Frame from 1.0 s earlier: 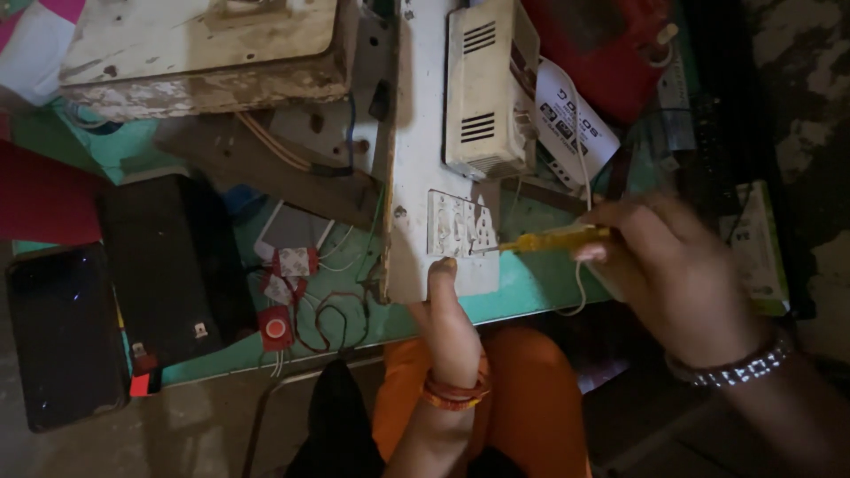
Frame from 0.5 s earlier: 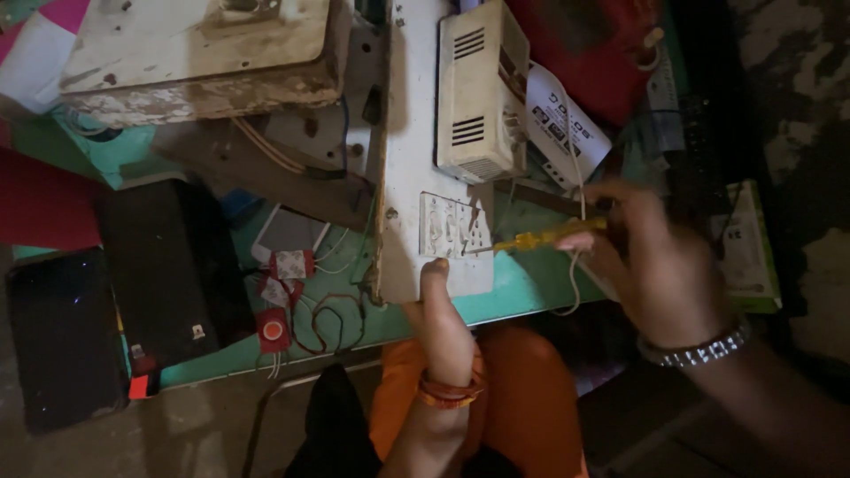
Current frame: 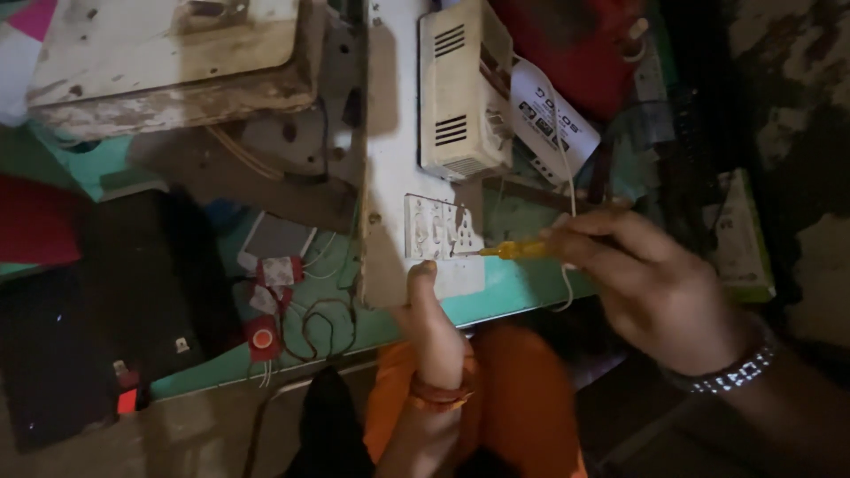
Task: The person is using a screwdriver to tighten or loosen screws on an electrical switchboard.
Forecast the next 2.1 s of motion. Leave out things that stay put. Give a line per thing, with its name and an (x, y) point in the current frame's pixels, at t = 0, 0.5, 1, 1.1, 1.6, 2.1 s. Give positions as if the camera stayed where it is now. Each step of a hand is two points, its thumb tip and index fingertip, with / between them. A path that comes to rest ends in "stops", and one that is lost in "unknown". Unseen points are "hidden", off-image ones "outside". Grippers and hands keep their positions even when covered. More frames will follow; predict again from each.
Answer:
yellow screwdriver: (529, 248) (528, 241) (530, 256) (532, 271) (530, 270) (524, 262)
left hand: (424, 267)/(429, 246) (421, 268)/(429, 261) (423, 264)/(427, 255) (424, 269)/(428, 254) (424, 270)/(436, 265) (423, 272)/(429, 262)
right hand: (589, 264)/(556, 235) (563, 255)/(564, 233) (572, 283)/(567, 245) (573, 298)/(575, 262) (575, 300)/(577, 273) (574, 270)/(571, 250)

